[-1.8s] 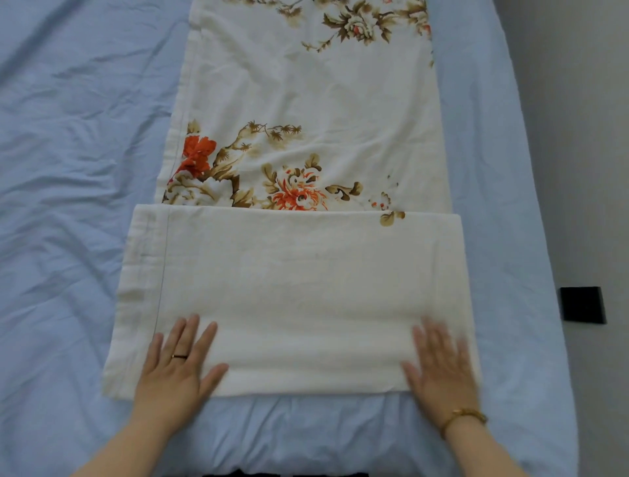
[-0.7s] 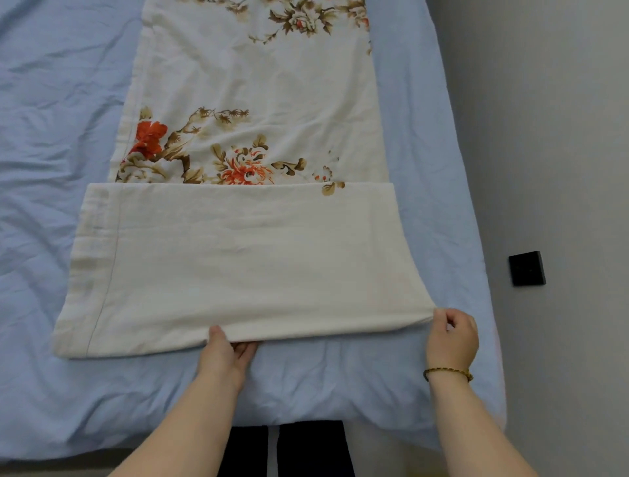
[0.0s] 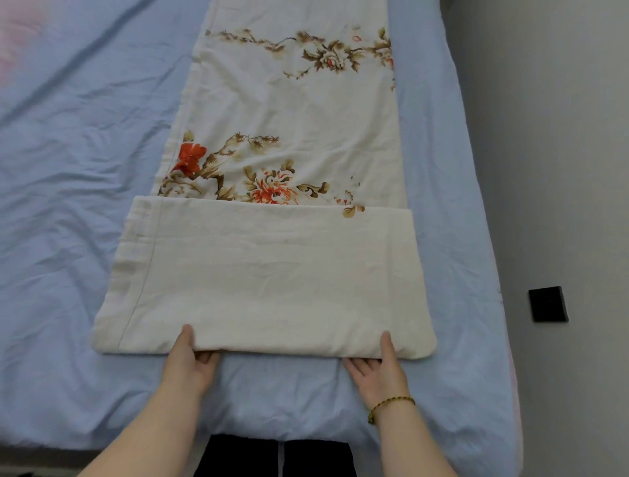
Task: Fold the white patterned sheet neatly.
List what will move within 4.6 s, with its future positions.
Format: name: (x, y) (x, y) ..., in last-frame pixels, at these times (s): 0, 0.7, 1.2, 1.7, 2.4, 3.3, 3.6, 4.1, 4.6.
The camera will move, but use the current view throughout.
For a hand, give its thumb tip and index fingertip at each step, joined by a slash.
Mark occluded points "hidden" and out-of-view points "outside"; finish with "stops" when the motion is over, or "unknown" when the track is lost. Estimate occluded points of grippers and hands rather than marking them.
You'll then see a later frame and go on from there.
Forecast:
white floral patterned sheet: (278, 202) (276, 214) (227, 332) (254, 249) (284, 169) (278, 153) (277, 151) (276, 159) (281, 164)
left hand: (192, 322)/(201, 322) (93, 363)/(111, 340) outside outside/(3, 362) (121, 165)/(125, 169) (286, 279)/(282, 239) (284, 278)/(281, 240) (302, 226)/(289, 197) (294, 220)/(278, 190)
right hand: (379, 328)/(365, 331) (402, 339)/(408, 320) outside/(399, 475) (406, 390)/(407, 368) (386, 178)/(380, 192) (395, 284)/(399, 294) (423, 288)/(421, 296) (409, 206)/(416, 215) (417, 161)/(412, 171)

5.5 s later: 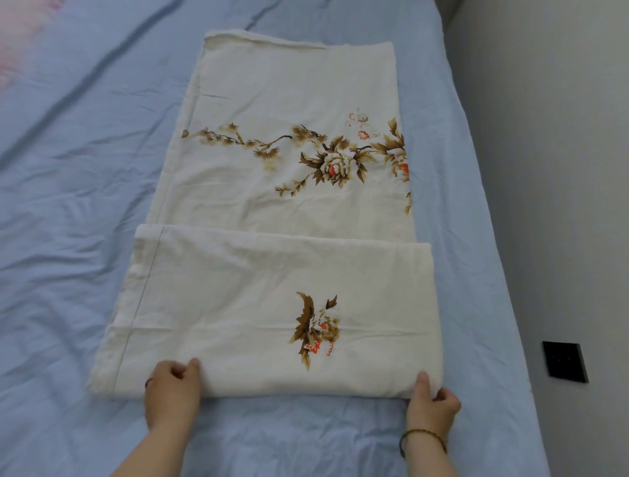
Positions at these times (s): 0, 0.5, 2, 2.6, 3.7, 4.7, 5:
white floral patterned sheet: (285, 231) (277, 233) outside (242, 336) (283, 230) (288, 226) (289, 234)
left hand: (194, 363)/(188, 375) (173, 352)/(182, 351) outside (61, 386)/(42, 398) (278, 270)/(256, 244) (286, 264)/(261, 233) (277, 255)/(265, 256)
right hand: (418, 374)/(427, 386) (355, 368)/(350, 368) outside (476, 381)/(476, 400) (409, 291)/(431, 286) (416, 197)/(426, 195) (312, 249)/(317, 237)

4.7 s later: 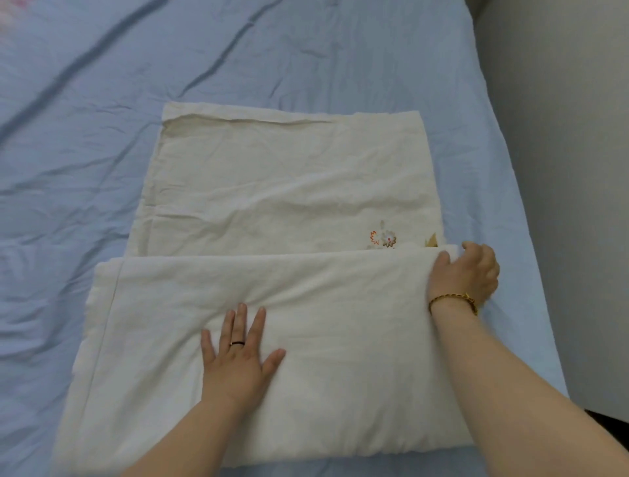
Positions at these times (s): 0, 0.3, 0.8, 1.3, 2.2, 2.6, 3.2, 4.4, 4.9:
white floral patterned sheet: (280, 295) (283, 299) (283, 299) (283, 299) (280, 318) outside outside (272, 417) (275, 412)
left hand: (272, 370)/(247, 302) (266, 327)/(253, 319) (229, 335)/(224, 305) (201, 416)/(194, 370) (151, 444)/(148, 444) outside outside (188, 356)/(179, 319) (199, 300)/(203, 259)
right hand: (446, 254)/(458, 249) (311, 317)/(319, 295) (345, 311)/(366, 280) (400, 361)/(427, 335) (422, 423)/(424, 405) outside outside (386, 371)/(405, 336) (367, 314)/(366, 278)

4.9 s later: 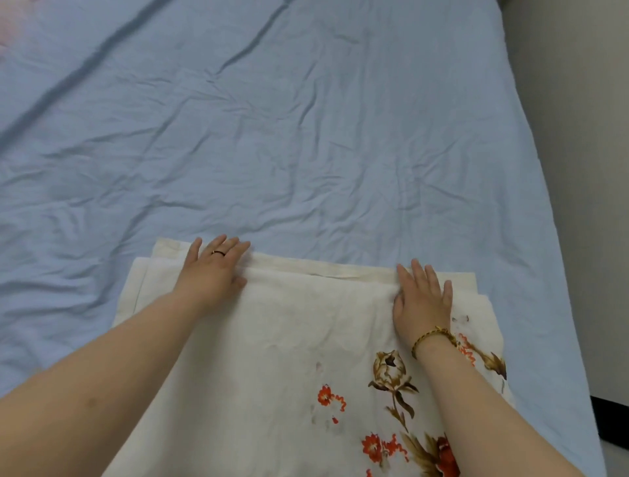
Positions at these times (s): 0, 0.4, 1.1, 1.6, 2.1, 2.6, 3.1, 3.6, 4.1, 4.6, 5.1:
white floral patterned sheet: (310, 374) (310, 367) (295, 369) (304, 374) (300, 365) (303, 361) (298, 363) (341, 389) (379, 392) (388, 396) (380, 381)
left hand: (243, 266)/(246, 229) (229, 273)/(234, 274) (206, 291)/(204, 280) (202, 292)/(200, 248) (187, 280)/(183, 249) (189, 256)/(178, 261) (151, 288)/(171, 283) (293, 304)/(274, 295) (368, 291)/(347, 285) (337, 335)/(337, 284) (293, 348)/(297, 355)
right hand: (401, 286)/(399, 255) (390, 290)/(376, 281) (325, 261)/(332, 269) (424, 292)/(460, 273) (246, 296)/(260, 267) (247, 299)/(260, 267) (248, 298)/(262, 268) (264, 313)/(270, 288) (350, 411)/(363, 369) (360, 411)/(369, 351) (336, 370)/(359, 322)

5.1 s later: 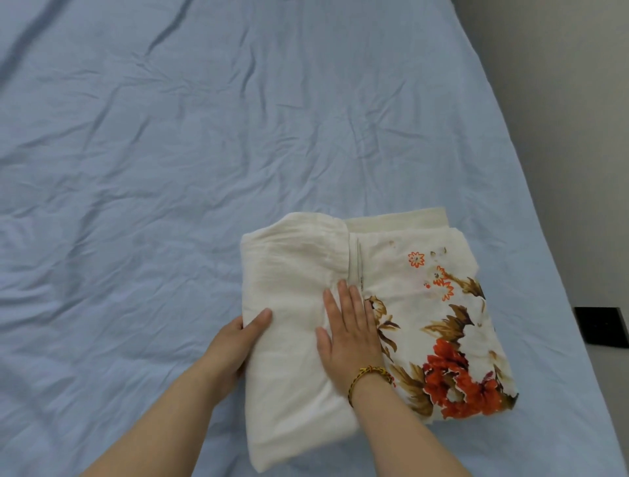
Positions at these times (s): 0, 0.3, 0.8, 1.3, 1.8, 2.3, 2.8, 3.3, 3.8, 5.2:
white floral patterned sheet: (364, 325) (362, 331) (310, 350) (211, 399) (322, 353) (329, 333) (329, 332) (327, 323) (313, 328) (337, 352)
left hand: (271, 311)/(278, 317) (270, 310)/(271, 312) (218, 328)/(220, 337) (115, 363)/(112, 374) (271, 319)/(265, 280) (285, 301)/(251, 270) (302, 251)/(280, 238) (286, 267)/(275, 261) (276, 247)/(264, 242) (310, 372)/(295, 343)
right hand: (320, 325)/(333, 273) (333, 390)/(337, 333) (282, 358)/(299, 302) (187, 373)/(200, 332) (360, 309)/(376, 255) (301, 334)/(314, 297) (340, 242)/(369, 226) (268, 256)/(271, 238) (269, 235)/(291, 253) (358, 313)/(366, 298)

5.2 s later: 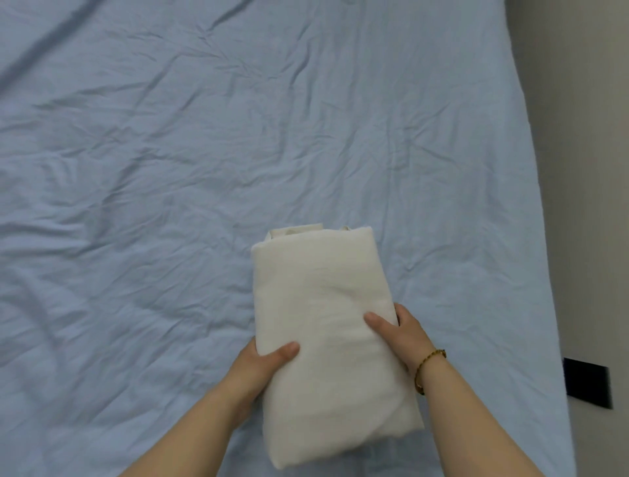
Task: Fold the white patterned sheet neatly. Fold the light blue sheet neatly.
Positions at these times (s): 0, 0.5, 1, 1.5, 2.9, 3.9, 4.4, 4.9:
white floral patterned sheet: (332, 344) (254, 361) outside outside outside outside stops
left hand: (309, 353)/(295, 327) (172, 359)/(207, 361) unknown
right hand: (359, 313)/(368, 302) (312, 321)/(302, 292) outside outside outside outside unknown

